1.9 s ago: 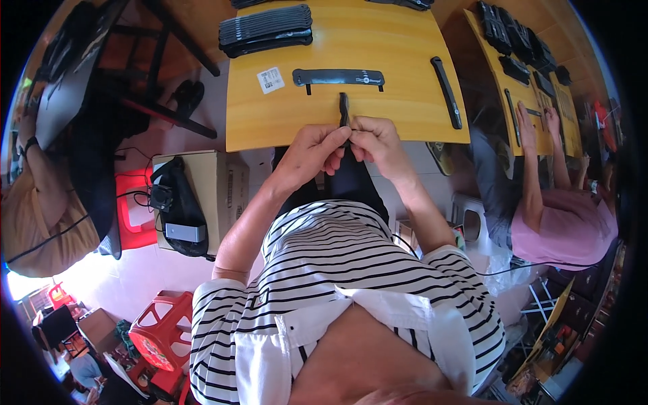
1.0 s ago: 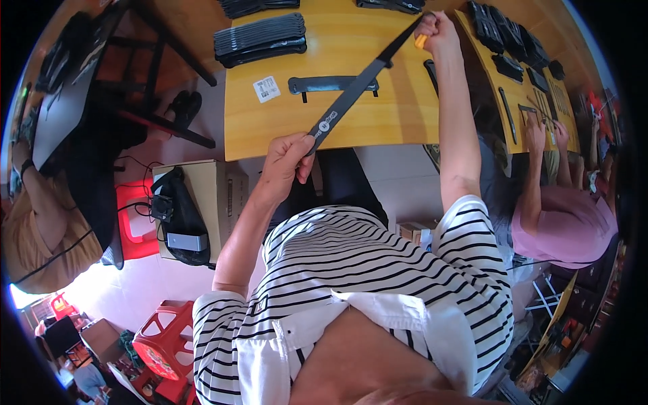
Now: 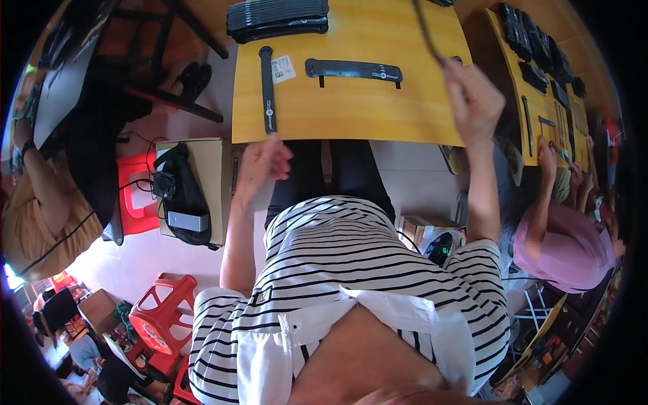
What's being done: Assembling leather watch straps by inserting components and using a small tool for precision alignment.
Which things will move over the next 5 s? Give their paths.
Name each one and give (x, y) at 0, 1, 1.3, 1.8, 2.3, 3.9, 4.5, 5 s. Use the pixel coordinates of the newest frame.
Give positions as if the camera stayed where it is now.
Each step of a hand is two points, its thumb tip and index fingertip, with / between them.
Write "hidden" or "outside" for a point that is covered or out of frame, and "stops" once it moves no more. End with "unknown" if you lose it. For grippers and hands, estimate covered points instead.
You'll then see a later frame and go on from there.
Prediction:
single black logo strap: (426, 33) (352, 103) (352, 84) (354, 78) stops
small awl with orange handle: (455, 81) (424, 116) (419, 90) (416, 88) (416, 88) (415, 87) (414, 86) (415, 81)
left hand: (268, 129)/(283, 158) (308, 96)/(313, 92) (311, 81)/(310, 77) (316, 74)/(312, 73) (314, 74)/(311, 73) (313, 73)/(308, 73) (313, 73)/(306, 72) (307, 69)/(298, 66)
right hand: (446, 76)/(443, 60) (405, 111)/(404, 112) (401, 87)/(401, 89) (399, 84)/(403, 88) stops

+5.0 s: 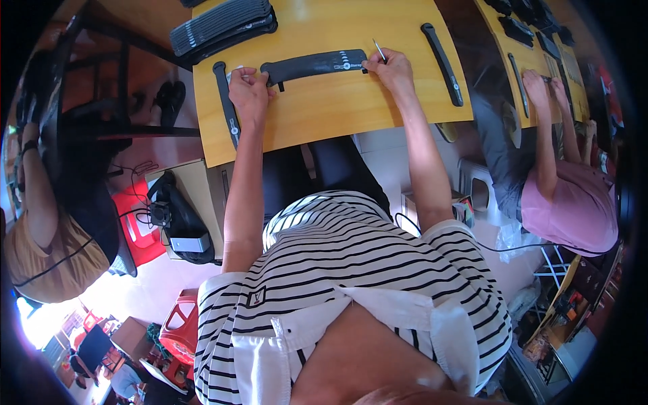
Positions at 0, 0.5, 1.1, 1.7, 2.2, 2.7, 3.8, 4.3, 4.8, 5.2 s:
stack of black logo straps: (227, 104) (227, 104) (227, 104) (222, 118) (236, 136) (225, 139) (206, 142) (211, 167) (217, 173) (211, 152)
small awl with orange handle: (384, 58) (372, 38) (371, 40) (336, 117) (315, 177) (310, 157) (309, 158) (305, 151) stops
left hand: (265, 73)/(256, 72) (311, 81)/(284, 55) (301, 73)/(277, 50) (246, 132)/(237, 130) (271, 139)/(273, 132) (247, 135)/(261, 127) (265, 142)/(260, 127) (266, 141)/(261, 129) (267, 140)/(262, 128) (257, 138)/(259, 125)
right hand: (363, 62)/(370, 64) (361, 36)/(369, 35) (346, 32)/(357, 26) (326, 114)/(325, 111) (284, 154)/(286, 144) (305, 146)/(290, 135) (311, 156)/(286, 132) (303, 148)/(287, 122) (307, 147)/(283, 120) (306, 146)/(287, 124)

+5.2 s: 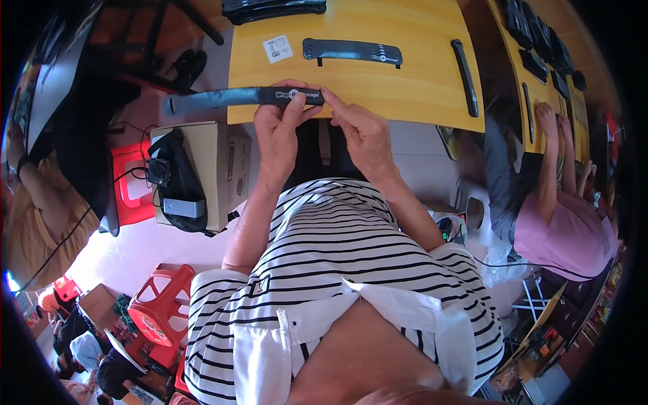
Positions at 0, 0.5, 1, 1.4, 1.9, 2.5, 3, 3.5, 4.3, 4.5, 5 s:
stack of black logo straps: (248, 96) (251, 102) (278, 78) (281, 91) (290, 94) (296, 105) (328, 117) (334, 129) (353, 94) (368, 73) (290, 71)
single black logo strap: hidden hidden hidden hidden hidden hidden hidden hidden (382, 79) (410, 43) (421, 30)
small awl with orange handle: (340, 117) (340, 116) (341, 123) (335, 129) (327, 125) (346, 133) (348, 142) (370, 129) (397, 113) (435, 55) (494, 8)
left hand: (298, 94)/(301, 83) (307, 96)/(308, 86) (303, 96)/(312, 95) (309, 106)/(312, 120) (309, 122)/(306, 141) (302, 127)/(296, 150) (317, 144)/(306, 169) (326, 129)/(321, 159) (326, 100)/(324, 135) (313, 97)/(315, 133) (246, 114)/(262, 143)
right hand: (338, 117)/(327, 90) (336, 114)/(331, 94) (341, 125)/(327, 104) (338, 127)/(318, 112) (329, 130)/(315, 114) (318, 140)/(315, 127) (326, 150)/(334, 154) (335, 131)/(342, 147) (398, 70)/(404, 89) (450, 25)/(455, 39) outside/(514, 9)

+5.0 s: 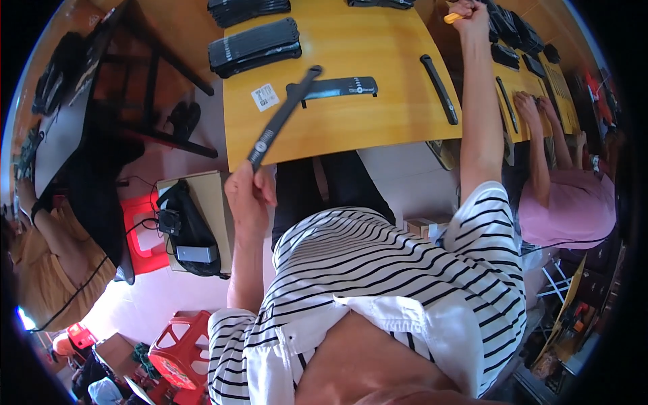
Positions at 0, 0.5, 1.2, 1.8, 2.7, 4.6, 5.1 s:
stack of black logo straps: (280, 117) (254, 112) stops
single black logo strap: (391, 57) (399, 41) (309, 128) (335, 108) (334, 97) stops
small awl with orange handle: (457, 15) (453, 61) (386, 142) (402, 107) (394, 96) stops
left hand: (247, 160)/(264, 185) (251, 148)/(277, 166) (301, 120)/(316, 118) (293, 111)/(293, 109) (294, 97)/(291, 99) unknown
right hand: (473, 0)/(474, 10) (441, 52)/(439, 50) (368, 137)/(361, 128) (382, 107)/(384, 109) (378, 96)/(382, 100) stops

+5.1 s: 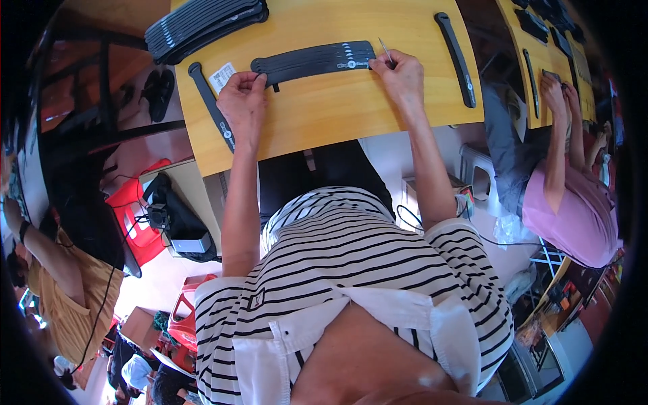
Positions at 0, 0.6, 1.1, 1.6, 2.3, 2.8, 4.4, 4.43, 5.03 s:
stack of black logo straps: (214, 107) (214, 107) (214, 107) (214, 107) (217, 102) (225, 135) (200, 175) (202, 179) (230, 195)
small awl with orange handle: (390, 61) (390, 56) (410, 42) (376, 29) (412, 53) (311, 155) (311, 173) (311, 173) (308, 167)
left hand: (263, 74)/(259, 77) (263, 73)/(253, 76) (254, 70)/(244, 63) (338, 74)/(305, 36) (233, 120)/(205, 121) (253, 148)/(249, 139) (273, 167)/(263, 156) (273, 167)/(263, 156) (276, 158)/(260, 154)
right hand: (373, 61)/(379, 65) (374, 60)/(381, 64) (389, 42)/(391, 42) (342, 21)/(354, 15) (405, 53)/(411, 49) (292, 156)/(293, 143) (321, 177)/(291, 154) (320, 177)/(291, 153) (315, 169)/(292, 147)

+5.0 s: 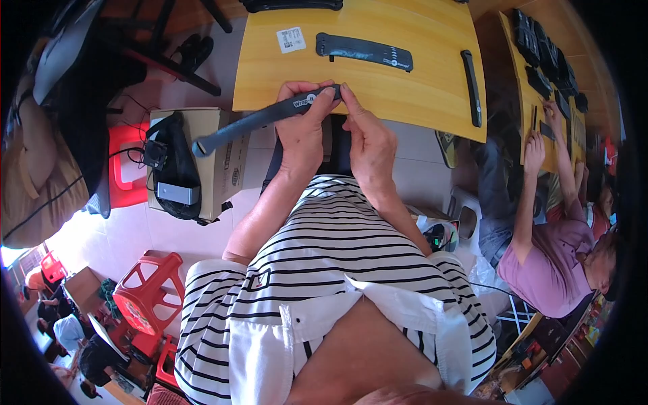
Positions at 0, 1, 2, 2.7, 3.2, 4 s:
stack of black logo straps: (268, 115) (264, 110) (273, 108) (282, 58) (292, 54) (336, 52)
small awl with orange handle: (349, 113) (349, 107) (351, 97) (356, 105) (355, 106) (358, 110)
left hand: (329, 91)/(314, 86) (323, 84)/(312, 80) (334, 78)/(322, 72) (330, 80)/(329, 75) (343, 99)/(321, 107) (340, 103)/(325, 109)
right hand: (352, 122)/(346, 87) (360, 108)/(344, 77) (351, 99)/(350, 71) (355, 104)/(343, 85) (355, 113)/(341, 92) (363, 119)/(347, 98)

